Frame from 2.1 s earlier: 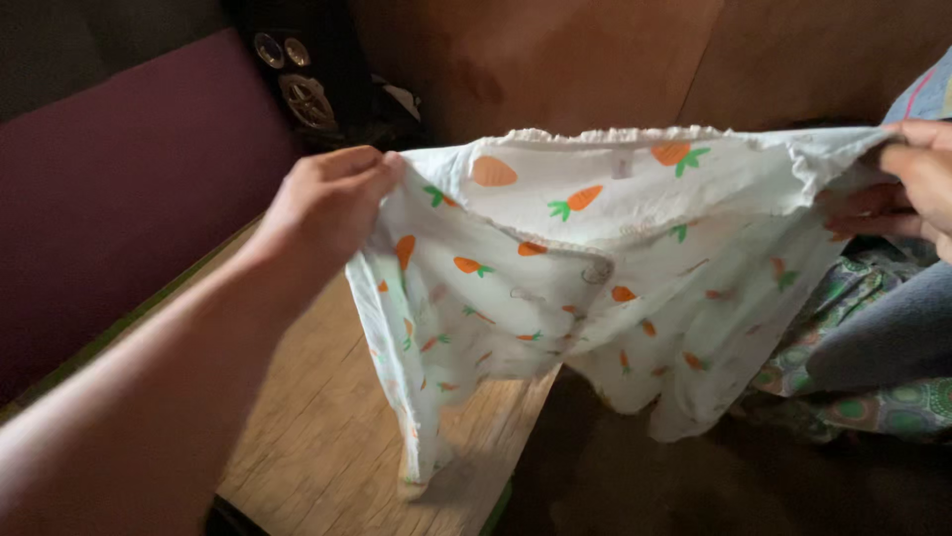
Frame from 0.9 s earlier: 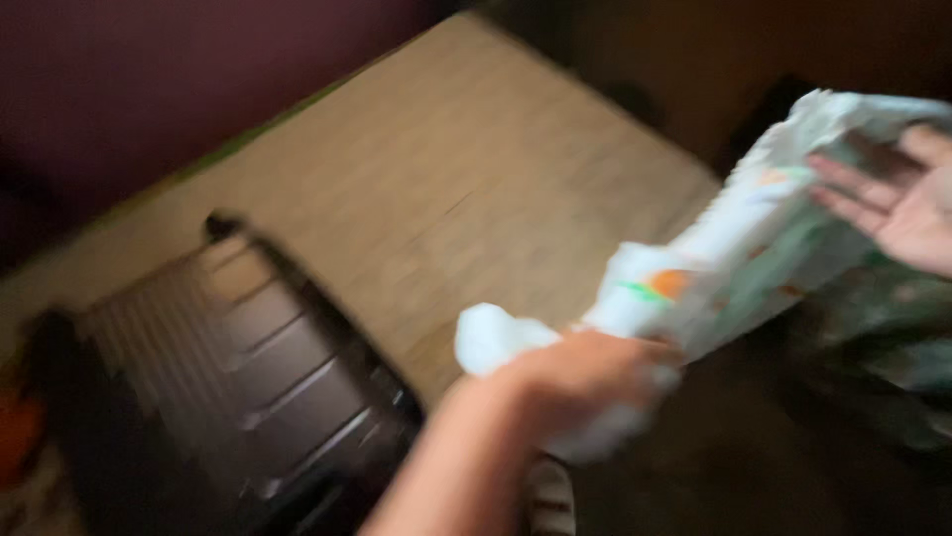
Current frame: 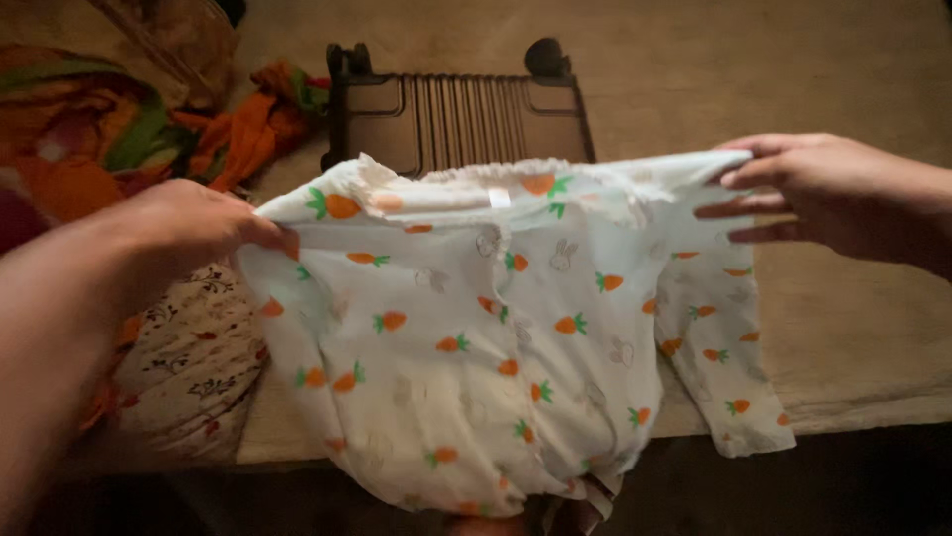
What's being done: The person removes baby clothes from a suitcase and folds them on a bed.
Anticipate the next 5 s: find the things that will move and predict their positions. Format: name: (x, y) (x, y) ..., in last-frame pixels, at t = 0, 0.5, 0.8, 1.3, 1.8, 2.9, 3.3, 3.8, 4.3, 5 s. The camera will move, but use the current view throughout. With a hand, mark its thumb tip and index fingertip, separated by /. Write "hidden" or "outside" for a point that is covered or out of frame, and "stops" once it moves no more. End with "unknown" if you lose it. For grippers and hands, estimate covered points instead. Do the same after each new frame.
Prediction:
white carrot-print baby shirt: (491, 328) (500, 316) (517, 306) (528, 304) (502, 299) (492, 275) (517, 270) (520, 283) (457, 254) (467, 256)
left hand: (295, 245)/(279, 239) (314, 208)/(299, 226) (314, 268)/(313, 279) (412, 428)/(389, 428) (373, 433)/(348, 430) (335, 295)/(355, 309) (368, 351)/(366, 356) (381, 346)/(379, 333) (337, 286)/(357, 274) (253, 325)/(291, 342)
right hand: (714, 171)/(697, 176) (726, 155)/(740, 150) (717, 219)/(748, 187) (708, 435)/(700, 406) (685, 415)/(686, 419) (473, 324)/(474, 299) (462, 316)/(470, 296) (451, 328)/(452, 293) (388, 323)/(391, 339) (389, 297)/(393, 321)

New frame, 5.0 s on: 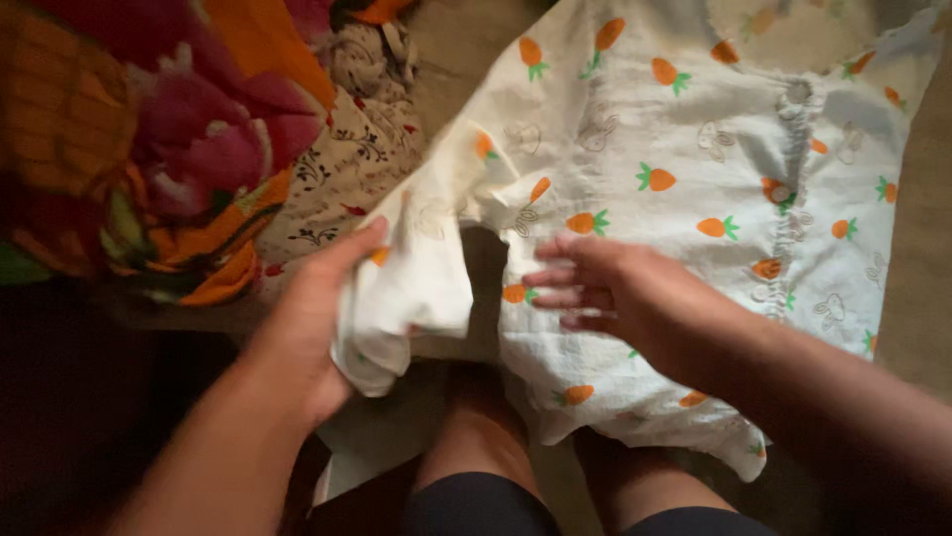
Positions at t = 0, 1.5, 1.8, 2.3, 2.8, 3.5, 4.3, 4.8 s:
white carrot-print baby shirt: (699, 201) (722, 169) (610, 171) (555, 164) (570, 110) (712, 22) (723, 170) (678, 154)
left hand: (376, 230)/(406, 250) (572, 153)/(615, 158) (343, 148)/(418, 157) (237, 22)/(339, 84) outside outside (769, 308)/(695, 339) (461, 221)/(482, 244)
right hand: (565, 229)/(541, 248) (696, 297)/(710, 226) (654, 212)/(611, 227) (325, 7)/(336, 41) (459, 123)/(462, 116) outside/(366, 80) (918, 248)/(923, 221) (768, 213)/(760, 166)

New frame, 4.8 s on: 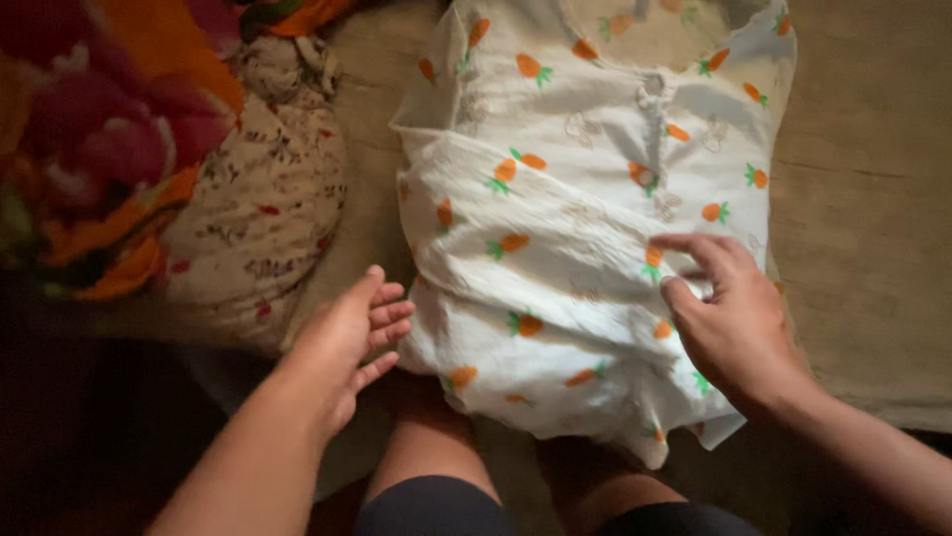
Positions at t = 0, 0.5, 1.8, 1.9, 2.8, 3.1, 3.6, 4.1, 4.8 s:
white carrot-print baby shirt: (588, 216) (558, 180) (565, 204) (565, 200) (568, 187) (568, 176) (557, 178) (530, 177) (521, 193)
left hand: (373, 275)/(402, 293) (350, 207)/(368, 225) (325, 43)/(334, 30) (291, 68)/(303, 70) (399, 157)/(413, 164) (359, 129)/(378, 129) (398, 219)/(400, 227) (355, 130)/(357, 79) (377, 104)/(360, 41)
right hand: (668, 280)/(664, 232) (638, 231)/(656, 230) (558, 252)/(604, 199) (612, 253)/(658, 220) (794, 187)/(801, 208) (784, 194)/(754, 211) (753, 280)/(775, 279) (607, 198)/(612, 157) (631, 180)/(693, 160)

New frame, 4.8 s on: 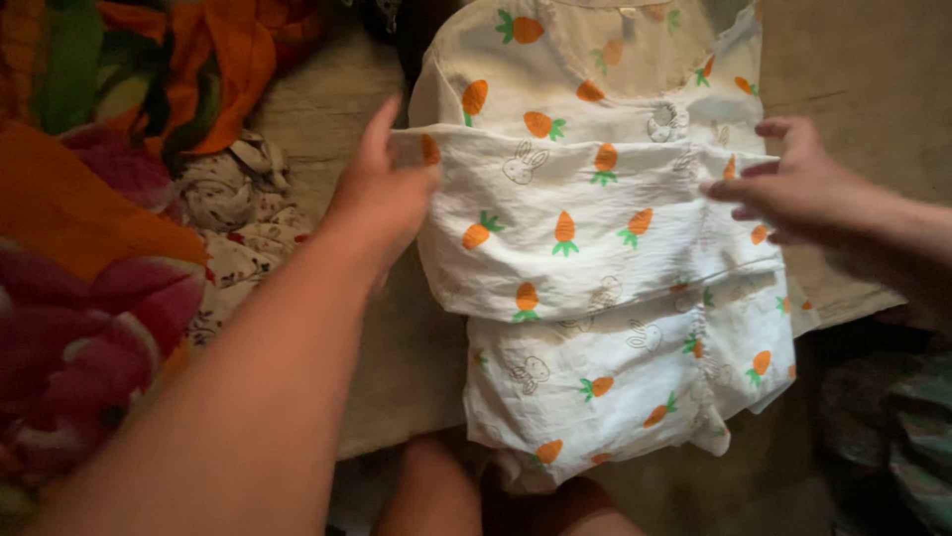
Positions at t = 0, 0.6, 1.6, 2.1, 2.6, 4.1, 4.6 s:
white carrot-print baby shirt: (610, 231) (571, 202) (605, 233) (835, 307) stops
left hand: (437, 174)/(390, 101) (425, 309)/(432, 319) (438, 407)/(437, 411) (685, 353)/(654, 357) outside/(902, 333) (843, 312)/(827, 343) (779, 303)/(748, 316)
right hand: (715, 188)/(765, 150) (669, 268)/(660, 196) (813, 307)/(810, 260) (834, 345)/(801, 332) (951, 343)/(898, 327) (872, 334)/(854, 330) (775, 369)/(774, 359)

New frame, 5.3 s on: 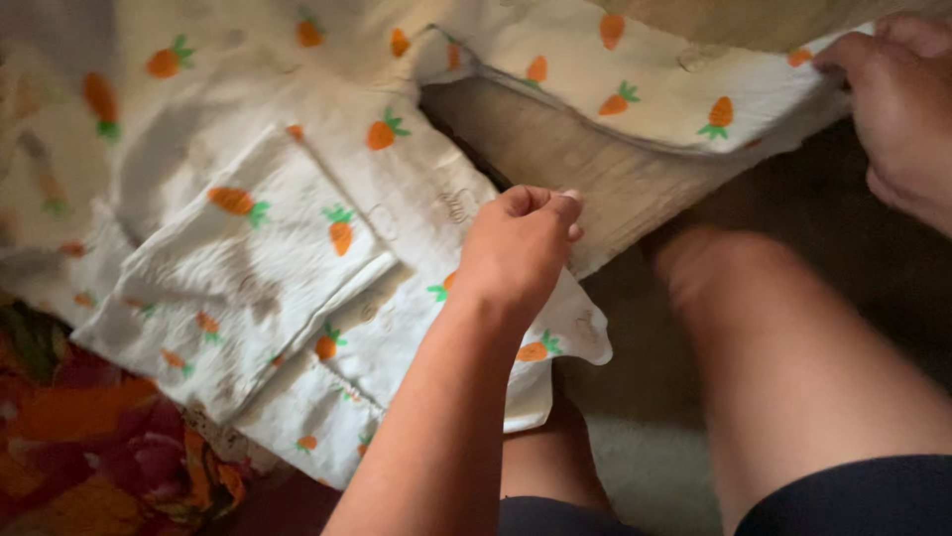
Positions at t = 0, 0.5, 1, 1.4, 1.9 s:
white carrot-print baby shirt: (275, 231) hidden hidden outside hidden
left hand: (574, 193)/(572, 213) (536, 183)/(537, 192) outside outside outside
right hand: (827, 51)/(831, 64) outside unknown

